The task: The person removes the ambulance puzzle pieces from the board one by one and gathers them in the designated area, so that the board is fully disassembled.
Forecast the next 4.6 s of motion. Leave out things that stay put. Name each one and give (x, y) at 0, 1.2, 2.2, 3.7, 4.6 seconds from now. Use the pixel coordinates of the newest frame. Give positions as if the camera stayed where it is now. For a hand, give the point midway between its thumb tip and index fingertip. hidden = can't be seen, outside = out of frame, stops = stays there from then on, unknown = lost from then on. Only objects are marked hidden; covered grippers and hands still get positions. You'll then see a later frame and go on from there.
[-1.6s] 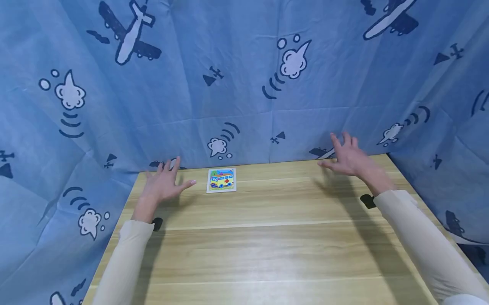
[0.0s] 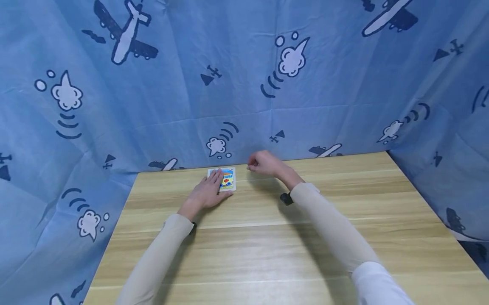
blue corner puzzle piece: (229, 172) (229, 172) (228, 171) (230, 165) (273, 161)
right hand: (256, 168) (237, 173) (237, 172) (240, 165) (284, 160)

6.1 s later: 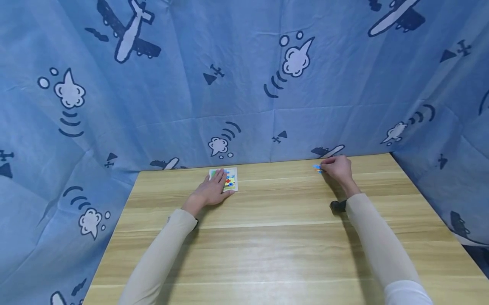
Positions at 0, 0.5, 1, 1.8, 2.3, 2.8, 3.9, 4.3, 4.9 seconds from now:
blue and red edge puzzle piece: hidden hidden (224, 173) (224, 173) (224, 173) (224, 173) (224, 172) (228, 168) (248, 166)
right hand: (329, 165) (328, 159) (291, 156) (244, 169) (237, 173) (236, 172) (236, 171) (241, 167) (261, 164)

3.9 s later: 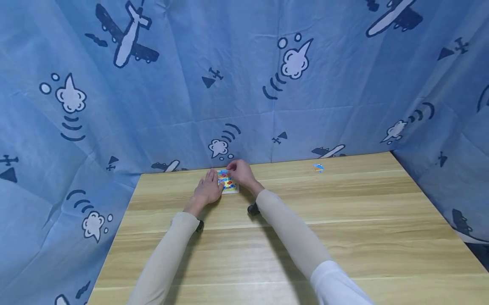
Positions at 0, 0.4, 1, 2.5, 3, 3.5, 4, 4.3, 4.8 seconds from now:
blue and red edge puzzle piece: (225, 173) (228, 169) (248, 167) (302, 168) stops
right hand: (236, 172) (241, 168) (261, 165) (316, 166) (314, 165) (315, 166) (302, 156) (280, 157) (249, 166)

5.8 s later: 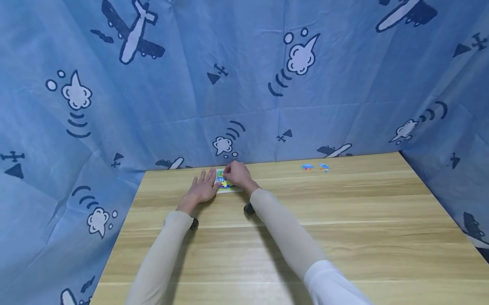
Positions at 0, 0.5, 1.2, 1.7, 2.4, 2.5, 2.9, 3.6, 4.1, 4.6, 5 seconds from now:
green corner puzzle piece: (221, 174) (221, 172) (228, 163) (253, 161) (285, 162) (288, 163) (292, 165) stops
right hand: (233, 176) (233, 175) (239, 162) (264, 158) (297, 159) (299, 160) (303, 164) (303, 166) (303, 165) (287, 163) (263, 169)

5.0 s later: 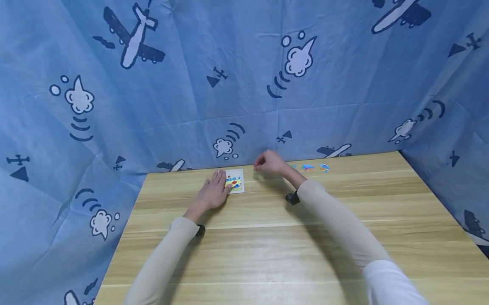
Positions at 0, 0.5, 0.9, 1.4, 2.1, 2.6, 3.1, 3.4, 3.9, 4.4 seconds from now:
yellow puzzle piece with red cross: (236, 180) (236, 180) (236, 180) (235, 181) (236, 180) (236, 181) (236, 178) (246, 172) (295, 167) (325, 176)
right hand: (263, 169) (246, 177) (245, 180) (245, 180) (246, 179) (251, 177) (248, 176) (259, 169) (307, 164) (338, 174)

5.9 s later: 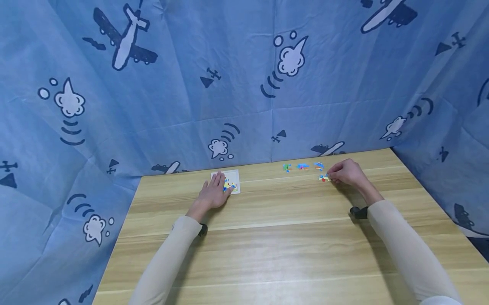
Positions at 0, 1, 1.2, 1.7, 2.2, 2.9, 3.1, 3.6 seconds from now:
right hand: (336, 175) (273, 162) (258, 166) (238, 176) (232, 181) (232, 180) stops

